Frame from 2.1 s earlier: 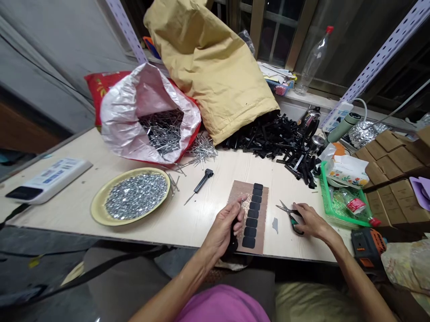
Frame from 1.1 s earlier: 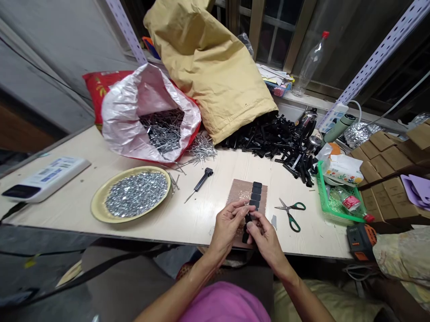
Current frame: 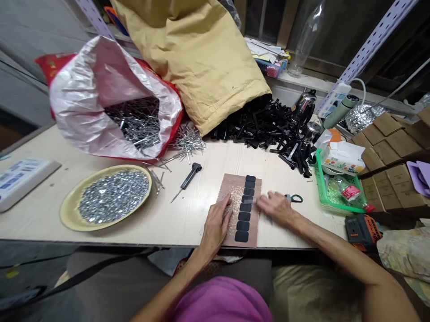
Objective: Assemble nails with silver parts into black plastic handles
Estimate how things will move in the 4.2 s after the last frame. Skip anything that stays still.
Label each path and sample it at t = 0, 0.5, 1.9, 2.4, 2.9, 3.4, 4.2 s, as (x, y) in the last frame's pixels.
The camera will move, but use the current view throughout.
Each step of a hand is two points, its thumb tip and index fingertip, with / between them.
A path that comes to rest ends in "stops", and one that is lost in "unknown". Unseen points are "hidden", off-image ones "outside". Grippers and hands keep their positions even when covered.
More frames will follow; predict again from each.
black plastic handle with nail: (261, 202) (256, 219) (234, 259) (228, 261) (207, 261) (199, 267) (182, 249)
left hand: (230, 211)/(231, 194) (228, 210)/(231, 195) (255, 216)/(258, 216) (251, 219)/(250, 208) (233, 218)/(232, 216) (227, 226)/(232, 217) (208, 214)/(222, 210)
right hand: (259, 207)/(256, 212) (256, 215)/(254, 221) (294, 214)/(286, 204) (300, 212)/(286, 199) (259, 215)/(252, 211) (249, 210)/(246, 212) (221, 205)/(225, 204)

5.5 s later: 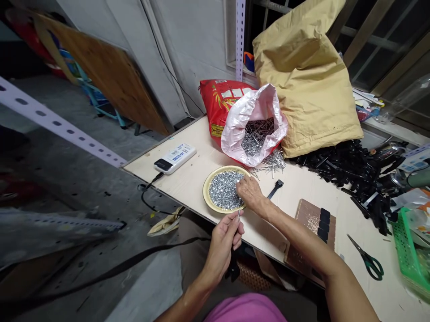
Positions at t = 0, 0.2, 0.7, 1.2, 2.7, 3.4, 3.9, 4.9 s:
black plastic handle with nail: (232, 255) (231, 257) (233, 254) (256, 242) (275, 275) (278, 271) (280, 255) (283, 262)
left hand: (242, 217)/(242, 213) (241, 216)/(241, 212) (246, 215)/(247, 209) (274, 225)/(274, 220) (305, 258)/(299, 256) (307, 256)/(301, 256) (298, 248)/(298, 247) (301, 258)/(305, 258)
right hand: (241, 188)/(238, 190) (241, 188)/(238, 189) (249, 196)/(250, 195) (273, 215)/(278, 212) (308, 249)/(296, 247) (309, 249)/(299, 246) (301, 240)/(295, 241) (308, 252)/(300, 252)

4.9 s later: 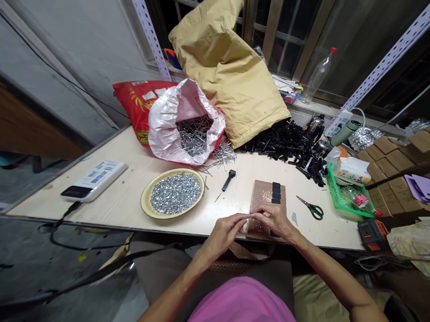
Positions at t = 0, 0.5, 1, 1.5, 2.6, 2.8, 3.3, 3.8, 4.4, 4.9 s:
black plastic handle with nail: (234, 231) (231, 241) (236, 225) (231, 224) (236, 222) (236, 223) (240, 226) (243, 224) (252, 226) (278, 224)
left hand: (247, 221)/(253, 220) (251, 220)/(255, 222) (249, 214)/(253, 214) (244, 214)/(248, 216) (252, 214)/(253, 219) (252, 213)/(253, 218) (254, 219)/(256, 223) (257, 214)/(256, 218) (262, 207)/(261, 208) (278, 204)/(276, 204)
right hand: (251, 214)/(249, 217) (254, 215)/(250, 218) (251, 204)/(247, 210) (245, 207)/(246, 210) (253, 210)/(248, 213) (255, 211)/(249, 214) (255, 214)/(256, 219) (260, 210)/(255, 210) (271, 207)/(271, 218) (275, 211)/(270, 214)

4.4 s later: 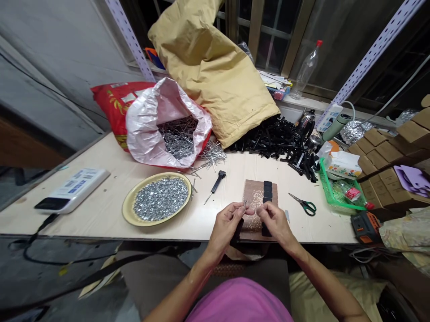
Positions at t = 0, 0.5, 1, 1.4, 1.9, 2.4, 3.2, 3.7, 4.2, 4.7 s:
black plastic handle with nail: (237, 227) (266, 223) (285, 186) (286, 191) (278, 204) (280, 204) hidden hidden hidden hidden
black plastic handle with nail: (216, 185) (216, 185) (216, 185) (216, 185) (216, 185) (216, 185) (216, 185) (224, 181) (204, 220) (203, 237)
left hand: (248, 207)/(248, 208) (265, 203)/(265, 203) (257, 212)/(260, 200) (249, 210)/(254, 197) (249, 211)/(256, 196) (247, 210)/(255, 196) (211, 207)/(214, 204) (205, 199)/(210, 197) (192, 197)/(202, 197) (214, 203)/(215, 209)
right hand: (258, 207)/(258, 217) (263, 210)/(259, 213) (278, 184)/(277, 186) (279, 192)/(277, 196) (275, 197)/(273, 201) (276, 205)/(275, 209) (244, 236)/(237, 239) (211, 187)/(214, 191) (228, 204)/(227, 207) (228, 205)/(225, 209)

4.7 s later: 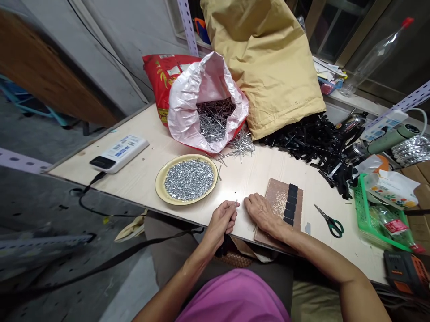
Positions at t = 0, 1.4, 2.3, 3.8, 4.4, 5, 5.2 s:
black plastic handle with nail: (223, 234) (239, 219) (243, 224) (249, 226) (249, 224) stops
left hand: (241, 203)/(238, 207) (253, 207)/(253, 208) (261, 213)/(260, 212) (265, 217)/(263, 222) (266, 215)/(264, 219) stops
right hand: (250, 204)/(246, 207) (254, 200)/(259, 197) (262, 208)/(255, 209) (263, 212)/(263, 217) (264, 211)/(261, 210) (264, 206)/(263, 212) (264, 204)/(265, 212)

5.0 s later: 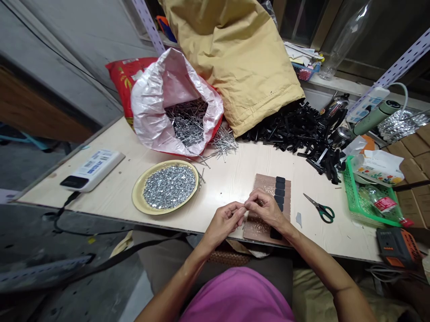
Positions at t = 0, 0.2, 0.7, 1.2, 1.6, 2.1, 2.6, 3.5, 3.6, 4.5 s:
black plastic handle with nail: (232, 218) (233, 218) (234, 220) (228, 233) (229, 229) (234, 220) (229, 230) (230, 230) (243, 222) (302, 194)
left hand: (248, 207)/(248, 213) (247, 208)/(249, 213) (249, 209)/(250, 210) (249, 211)/(248, 216) (248, 210)/(247, 216) (248, 210)/(248, 214) (249, 211)/(246, 219) (248, 204)/(248, 209) (252, 201)/(252, 204) (273, 205)/(272, 192)
right hand: (244, 202)/(246, 208) (244, 199)/(249, 207) (248, 202)/(247, 207) (248, 207)/(244, 210) (248, 207)/(249, 212) (247, 204)/(245, 208) (247, 208)/(246, 211) (254, 201)/(253, 204) (259, 200)/(259, 206) (297, 191)/(292, 193)

